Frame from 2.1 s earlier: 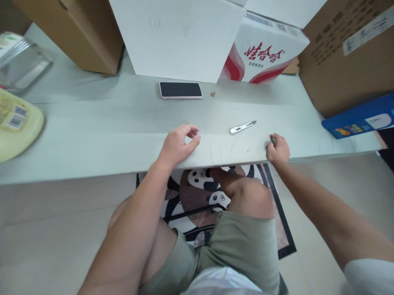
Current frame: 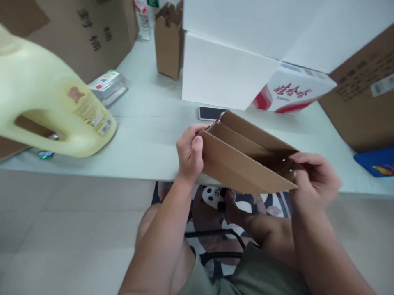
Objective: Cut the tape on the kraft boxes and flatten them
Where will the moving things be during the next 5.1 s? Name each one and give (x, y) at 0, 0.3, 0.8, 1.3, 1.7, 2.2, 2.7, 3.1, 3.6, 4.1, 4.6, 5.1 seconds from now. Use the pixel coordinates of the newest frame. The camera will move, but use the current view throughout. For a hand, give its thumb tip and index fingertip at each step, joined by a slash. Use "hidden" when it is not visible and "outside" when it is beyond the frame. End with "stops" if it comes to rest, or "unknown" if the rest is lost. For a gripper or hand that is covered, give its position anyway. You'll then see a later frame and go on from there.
kraft cardboard box: (246, 156) (279, 154) (288, 154) (287, 155) (284, 159) (253, 150) (269, 134) (269, 140) (277, 149) (305, 149) (301, 149) (298, 149)
white utility knife: (303, 149) (303, 149) (303, 149) (303, 149) (303, 149) (303, 149) (303, 149) (303, 149) (303, 149) (303, 149) (276, 150) (279, 154)
left hand: (193, 133)/(206, 128) (216, 152)/(222, 137) (224, 147)/(226, 139) (234, 150)/(226, 133) (239, 154)/(236, 129) (213, 143)/(219, 132) (223, 143)/(218, 141) (221, 138)/(220, 143) (238, 152)/(235, 146) (268, 181)/(272, 163) (266, 180)/(268, 163) (267, 180)/(264, 163)
right hand: (295, 162)/(294, 161) (297, 169)/(282, 166) (301, 189)/(278, 167) (300, 170)/(303, 154) (292, 168)/(312, 146) (305, 166)/(303, 147) (289, 176)/(286, 148) (286, 185)/(284, 165) (287, 178)/(280, 158) (299, 170)/(281, 156) (266, 159)/(265, 154) (276, 160)/(270, 155)

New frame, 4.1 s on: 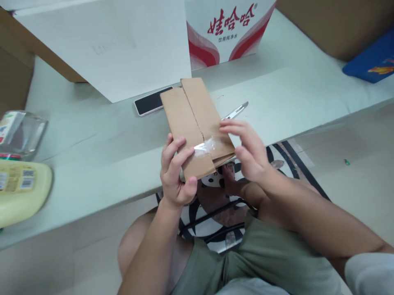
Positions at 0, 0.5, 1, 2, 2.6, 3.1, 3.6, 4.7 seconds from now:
white utility knife: (236, 111) (233, 117) (232, 122) (266, 190) (242, 191) (236, 185) (246, 191) (243, 191)
right hand: (231, 145)/(214, 132) (224, 132)/(226, 125) (230, 131)/(224, 127) (233, 172)/(230, 170) (223, 182)/(221, 177) (214, 180)/(213, 169) (227, 191)/(218, 175) (212, 182)/(218, 169)

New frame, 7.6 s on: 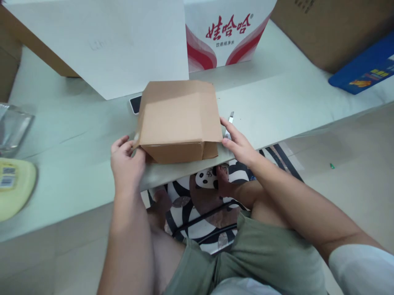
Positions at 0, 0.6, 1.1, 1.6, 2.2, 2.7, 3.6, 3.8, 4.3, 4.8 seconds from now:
kraft cardboard box: (180, 120) (189, 117) (193, 123) (180, 146) (166, 134) (176, 127) (334, 62) (287, 2) hidden hidden
left hand: (143, 142)/(141, 145) (170, 148)/(152, 135) (154, 145)/(146, 139) (138, 141)/(132, 155) unknown
right hand: (221, 140)/(214, 117) (209, 142)/(217, 126) (243, 120)/(231, 120) (250, 127)/(235, 131) (229, 124)/(232, 122) (230, 127)/(225, 124) (348, 87)/(369, 86) (298, 79)/(315, 72) (260, 124)/(266, 121) (237, 121)/(241, 112)

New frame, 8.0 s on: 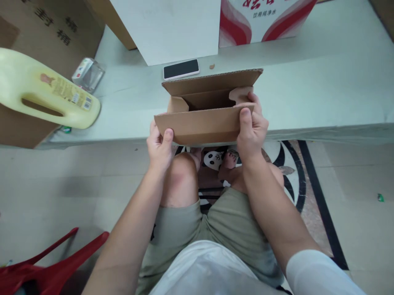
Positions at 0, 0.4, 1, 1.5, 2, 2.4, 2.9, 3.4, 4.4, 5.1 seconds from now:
kraft cardboard box: (208, 110) (212, 112) (214, 110) (209, 113) (202, 101) (182, 93) (213, 99) (215, 112) stops
white utility knife: (238, 107) (238, 107) (238, 107) (238, 107) (238, 107) (238, 107) (238, 107) (238, 107) (271, 108) (210, 139)
left hand: (167, 132)/(170, 119) (169, 130)/(171, 117) (176, 120)/(159, 87) (176, 115)/(180, 102) (194, 117)/(188, 79) (154, 88)/(173, 95) (193, 80)/(187, 58) (215, 77)/(219, 69) (217, 74)/(219, 57) (220, 78)/(221, 59)
right hand: (243, 111)/(228, 115) (243, 112)/(245, 93) (239, 111)/(236, 108) (234, 108)/(229, 99) (243, 107)/(245, 93) (211, 117)/(212, 97) (220, 110)/(221, 99) (242, 103)/(239, 102) (257, 108)/(261, 98) (200, 137)/(199, 142)

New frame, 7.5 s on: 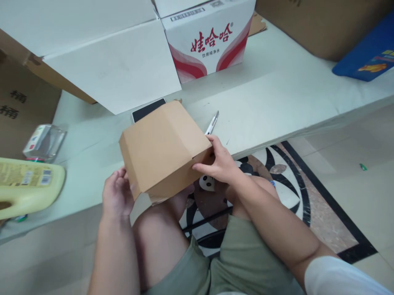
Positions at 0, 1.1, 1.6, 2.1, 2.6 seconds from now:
kraft cardboard box: (165, 152) (158, 174) (172, 130) (179, 141) (189, 135)
right hand: (192, 167)/(198, 140) (214, 140)/(210, 142) (216, 133)/(216, 132) (212, 139)/(206, 138) (227, 140)/(229, 139)

